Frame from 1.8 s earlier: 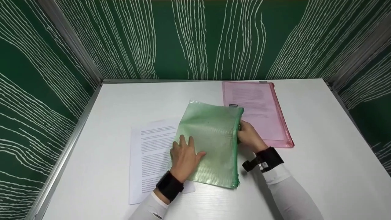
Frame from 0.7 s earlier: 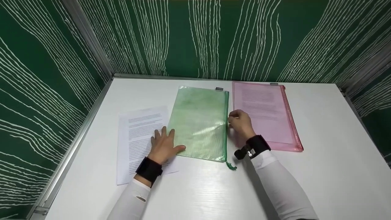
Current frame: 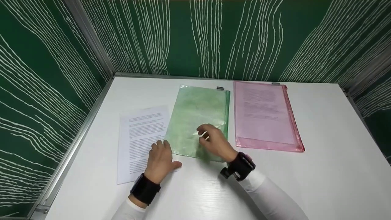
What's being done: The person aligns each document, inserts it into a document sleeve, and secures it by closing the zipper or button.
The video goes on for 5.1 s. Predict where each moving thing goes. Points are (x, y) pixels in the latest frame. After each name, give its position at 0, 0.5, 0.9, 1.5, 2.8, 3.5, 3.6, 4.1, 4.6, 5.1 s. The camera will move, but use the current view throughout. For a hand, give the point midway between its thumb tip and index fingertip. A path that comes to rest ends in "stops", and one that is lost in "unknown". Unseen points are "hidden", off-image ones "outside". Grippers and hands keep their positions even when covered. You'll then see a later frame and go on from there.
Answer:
white printed document: (145, 142) (145, 142) (146, 143) (137, 144) (190, 138) (222, 123) (226, 122) (234, 120) (235, 120) (240, 123)
left hand: (182, 155) (182, 158) (180, 158) (162, 145) (221, 162) (218, 142) (214, 135) (208, 124) (208, 123) (211, 125)
right hand: (207, 134) (189, 158) (189, 159) (188, 157) (218, 137) (251, 124) (256, 123) (268, 122) (268, 125) (274, 127)

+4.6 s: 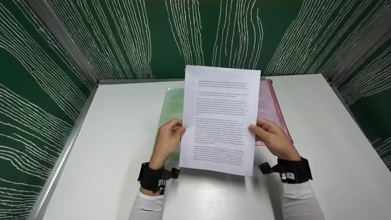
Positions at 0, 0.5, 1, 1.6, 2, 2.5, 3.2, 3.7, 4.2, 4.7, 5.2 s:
green translucent zipper sleeve: (173, 115) (173, 115) (173, 115) (173, 115) (173, 115) (190, 126) (184, 120) (179, 117) (182, 119) (186, 120) (190, 121)
white printed document: (220, 120) (225, 122) (233, 118) (256, 103) (259, 103) (256, 108) (254, 114) (253, 126) (245, 131) (243, 129) (242, 132)
left hand: (194, 126) (197, 127) (201, 128) (213, 139) (223, 147) (216, 149) (196, 142) (186, 134) (187, 135) (193, 139) (194, 139)
right hand: (254, 122) (260, 123) (268, 120) (288, 112) (290, 112) (288, 115) (288, 117) (287, 120) (277, 124) (274, 122) (272, 123)

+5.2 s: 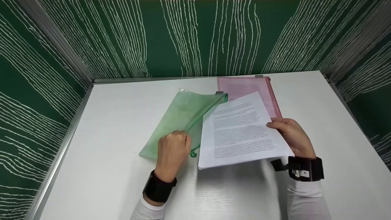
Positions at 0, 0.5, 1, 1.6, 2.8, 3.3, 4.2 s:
green translucent zipper sleeve: (183, 121) (183, 122) (183, 123) (184, 123) (189, 122) (190, 121) (197, 124)
white printed document: (239, 131) (233, 123) (230, 125) (228, 125) (216, 123) (210, 122) (204, 125)
left hand: (190, 139) (191, 140) (194, 142) (198, 145) (204, 144) (205, 144) (211, 146)
right hand: (270, 122) (270, 118) (266, 119) (265, 118) (245, 123) (242, 125) (235, 128)

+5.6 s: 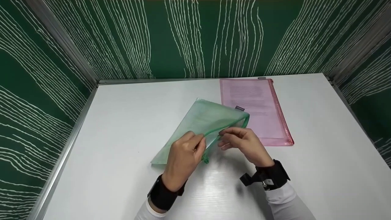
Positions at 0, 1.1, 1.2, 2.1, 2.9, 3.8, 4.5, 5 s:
green translucent zipper sleeve: (202, 127) (201, 125) (201, 126) (202, 128) (200, 129) (201, 132) (199, 133) (198, 135)
right hand: (231, 133) (232, 128) (231, 129) (214, 148) (215, 147) (221, 146) (223, 144) (224, 142)

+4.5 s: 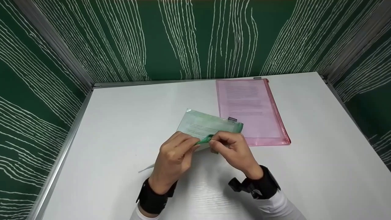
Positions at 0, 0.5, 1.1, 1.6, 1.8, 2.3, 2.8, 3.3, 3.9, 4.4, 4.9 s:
green translucent zipper sleeve: (195, 135) (195, 136) (194, 137) (193, 138) (193, 138) (192, 138) (192, 139) (191, 139) (190, 138) stops
white printed document: (197, 133) (196, 134) (195, 134) (194, 138) (194, 139) (193, 139) (192, 140) (192, 140) (191, 140) stops
left hand: (209, 142) (206, 141) (202, 138) (199, 136) (198, 136) (194, 135) (192, 134) (190, 134) (187, 133) (183, 132) (178, 131)
right hand: (220, 145) (221, 143) (222, 141) (223, 138) (224, 137) (224, 136) (225, 134) (225, 133) (228, 132) (230, 130) (232, 129)

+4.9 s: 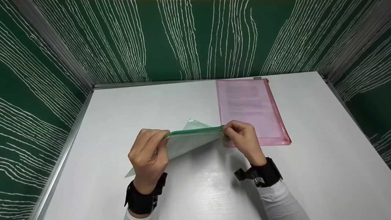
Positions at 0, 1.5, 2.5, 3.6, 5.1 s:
left hand: (178, 133) (170, 133) unknown
right hand: (232, 129) (237, 127) (240, 126) (242, 125) (247, 123)

